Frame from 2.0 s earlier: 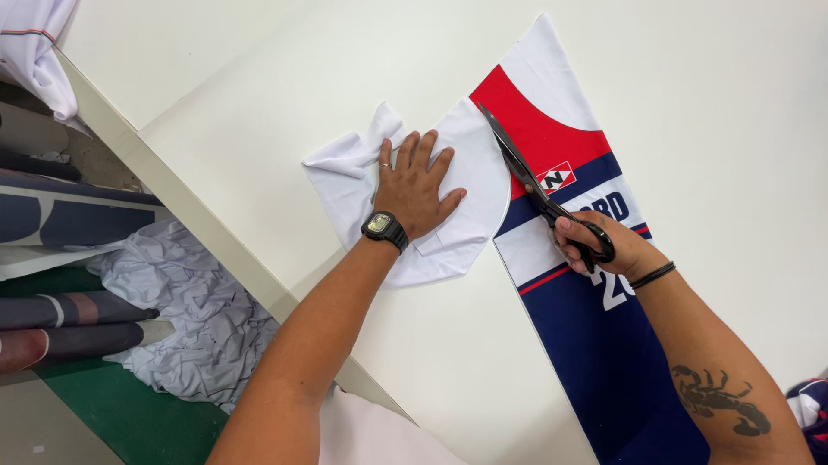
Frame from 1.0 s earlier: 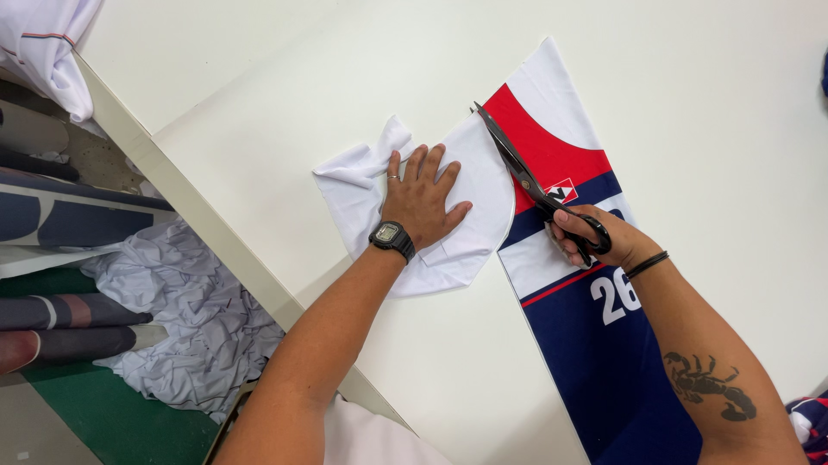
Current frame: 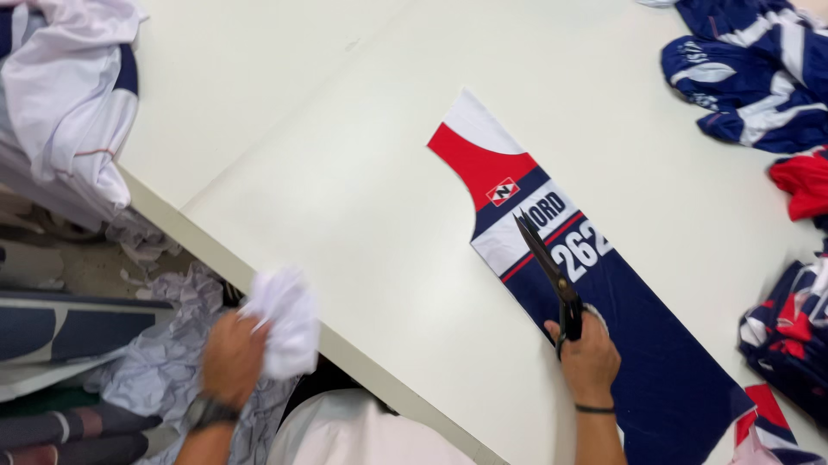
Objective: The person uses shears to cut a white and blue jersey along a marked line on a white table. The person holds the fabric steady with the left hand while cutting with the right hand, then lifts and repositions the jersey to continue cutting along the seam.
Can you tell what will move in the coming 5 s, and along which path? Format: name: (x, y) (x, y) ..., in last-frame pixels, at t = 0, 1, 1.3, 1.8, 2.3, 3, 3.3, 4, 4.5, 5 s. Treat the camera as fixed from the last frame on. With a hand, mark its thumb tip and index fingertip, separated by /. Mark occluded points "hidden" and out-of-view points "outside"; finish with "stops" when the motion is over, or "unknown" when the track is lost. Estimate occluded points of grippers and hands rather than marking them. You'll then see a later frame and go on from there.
black tailor's shears: (559, 284) (609, 389) (602, 358) (627, 144) (499, 165) outside (399, 459) (404, 461) (403, 462) (407, 452)
navy, red and white NORD jersey panel: (576, 271) (538, 271) (520, 233) (511, 249) (463, 230) (440, 240) (427, 251) (422, 253) (418, 250) (415, 243)
left hand: (263, 332)/(257, 325) (464, 186)/(461, 152) (429, 166)/(419, 138) (399, 404)/(373, 356) outside/(428, 425) (375, 356)/(386, 340) (373, 353)/(382, 338) stops
right hand: (543, 322)/(577, 317) (561, 399)/(593, 424) (563, 378)/(601, 391) (609, 194)/(646, 205) (475, 200)/(511, 179) outside outside outside outside outside

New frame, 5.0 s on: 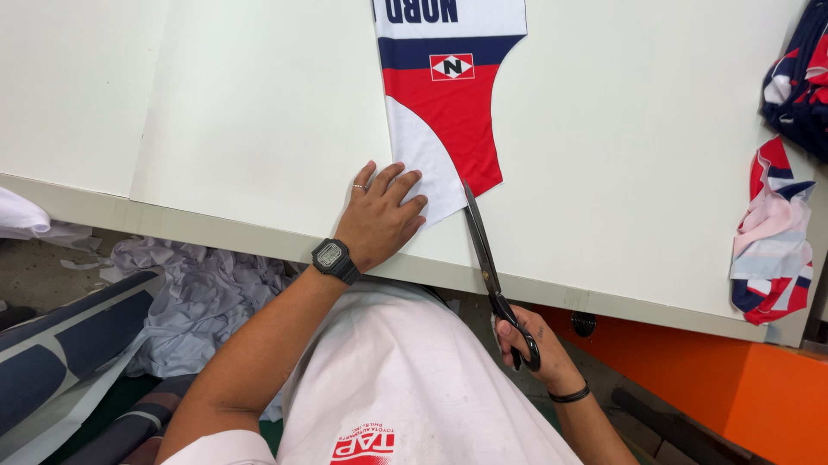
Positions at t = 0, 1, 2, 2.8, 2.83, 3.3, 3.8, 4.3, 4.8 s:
black tailor's shears: (493, 287) (492, 270) (491, 256) (497, 237) (498, 236) (498, 227) (498, 219) (496, 206) (500, 200)
navy, red and white NORD jersey panel: (446, 62) (446, 55) (448, 44) (439, 41) (438, 41) (443, 34) (440, 18) (439, 5) (445, 3)
left hand: (421, 220)/(420, 203) (419, 224)/(418, 207) (415, 231)/(413, 214) (418, 235)/(413, 221) (418, 235)/(413, 221) (419, 240)/(416, 225) (418, 242)/(415, 227) (419, 243)/(414, 229) (420, 250)/(416, 238)
right hand: (499, 320)/(503, 339) (500, 304)/(508, 324) (496, 290)/(508, 306) (512, 268)/(523, 282) (511, 269)/(523, 281) (517, 257)/(532, 271) (517, 250)/(531, 262) (515, 237)/(535, 243) (522, 226)/(538, 233)

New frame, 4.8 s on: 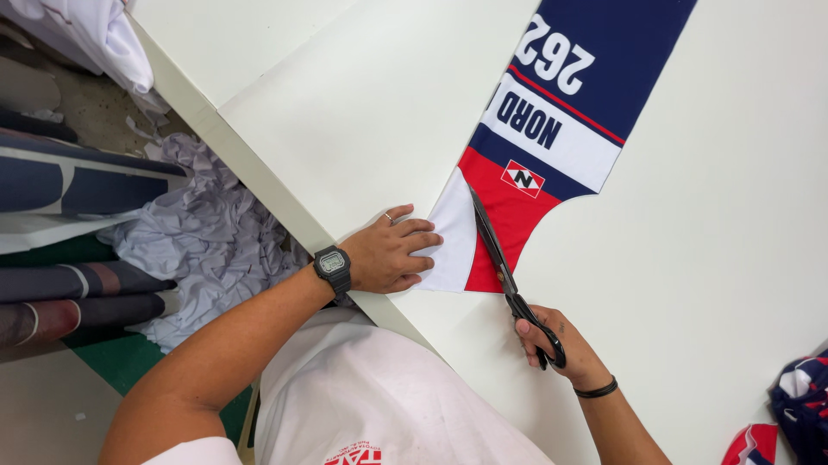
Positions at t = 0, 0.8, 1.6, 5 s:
black tailor's shears: (508, 284) (516, 276) (508, 259) hidden
navy, red and white NORD jersey panel: (563, 110) (573, 109) (569, 101) outside
white and navy LUEGO jersey sheet: (88, 32) (88, 32) (88, 32) outside
left hand: (418, 278)/(422, 267) (416, 277)/(419, 268) (413, 280)/(419, 269) outside
right hand: (514, 316)/(522, 334) (517, 312)/(532, 327) (516, 290)/(530, 305) (588, 77)/(587, 92)

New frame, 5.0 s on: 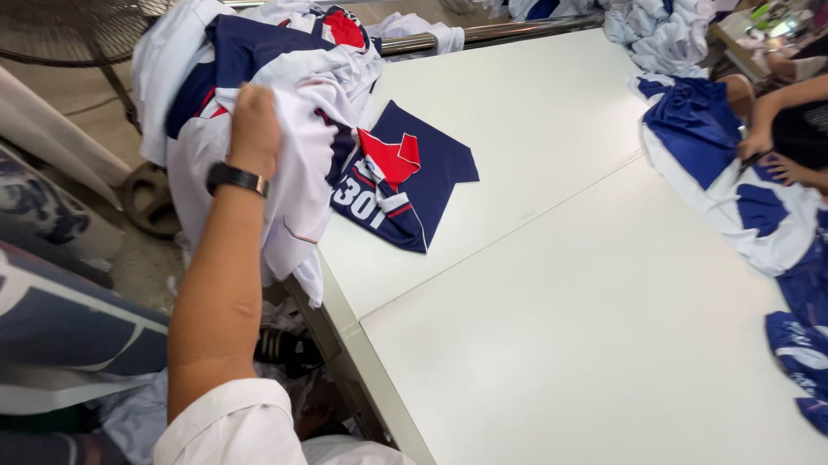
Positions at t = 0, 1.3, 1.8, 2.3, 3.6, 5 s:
white and navy LUEGO jersey sheet: (265, 149) (598, 332) (635, 398) (653, 311) (646, 422) (642, 444)
left hand: (269, 85)/(276, 91) (807, 176)/(759, 150) (547, 323)/(543, 308) (595, 166)/(605, 149) (464, 303)/(500, 279) (425, 395)/(453, 363)

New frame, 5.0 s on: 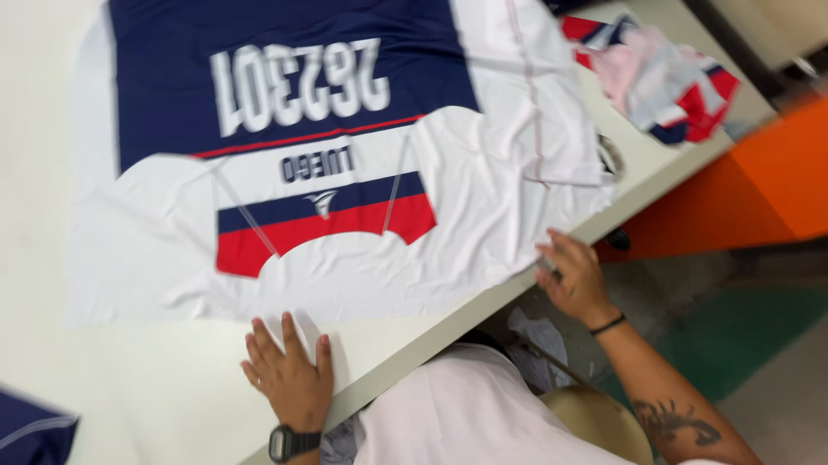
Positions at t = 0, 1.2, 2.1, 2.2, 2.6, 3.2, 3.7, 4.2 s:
black tailor's shears: (609, 158) (593, 161) (594, 272) (579, 267) (560, 255) (522, 250) (493, 254) (481, 253)
white and navy LUEGO jersey sheet: (317, 129) (298, 209) (290, 217) (292, 219) (287, 235) (298, 231) (302, 234) (306, 234)
left hand: (327, 337)/(290, 312) (559, 298)/(546, 293) (518, 314)/(499, 282) (526, 324)/(513, 291) (528, 324)/(514, 289) (533, 336)/(523, 297) (527, 327)/(517, 296) (508, 333)/(496, 302)
right hand: (538, 267)/(542, 245) (622, 182)/(619, 168) (660, 304)/(656, 318) (644, 302)/(644, 316) (626, 282)/(637, 293) (600, 261)/(611, 275) (559, 256)/(579, 269) (545, 251)/(567, 261)

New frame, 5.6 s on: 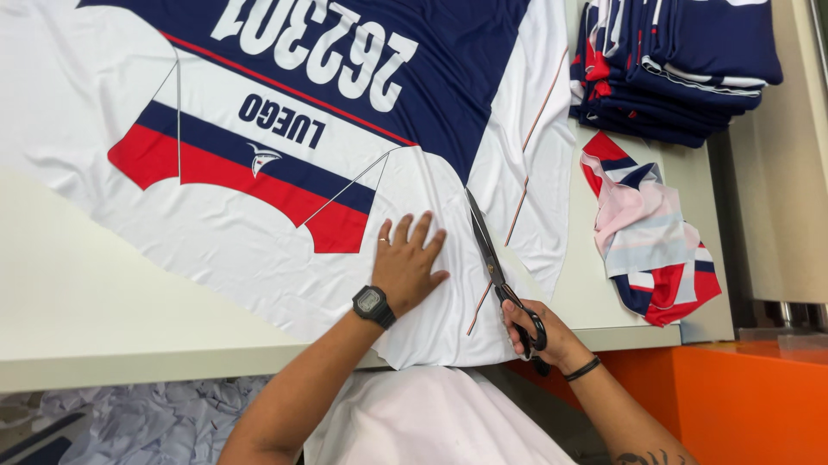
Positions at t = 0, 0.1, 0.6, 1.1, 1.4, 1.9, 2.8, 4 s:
black tailor's shears: (499, 279) (499, 280) (488, 279) (489, 284) (490, 281) (497, 282) (498, 278) (500, 256)
white and navy LUEGO jersey sheet: (330, 123) (326, 118) (315, 98) (319, 107) (326, 111) (326, 121) (324, 132) (320, 144)
left hand: (445, 278)/(442, 237) (438, 276)/(435, 231) (380, 211)/(356, 155) (440, 247)/(428, 202) (441, 249)/(430, 203) (441, 248)/(429, 202) stops
right hand: (506, 302)/(512, 325) (505, 301)/(510, 324) (491, 305)/(493, 327) (491, 312)/(497, 333) (490, 309)/(496, 329) (496, 304)/(501, 324) (495, 303)/(507, 323) (508, 280)/(522, 301)

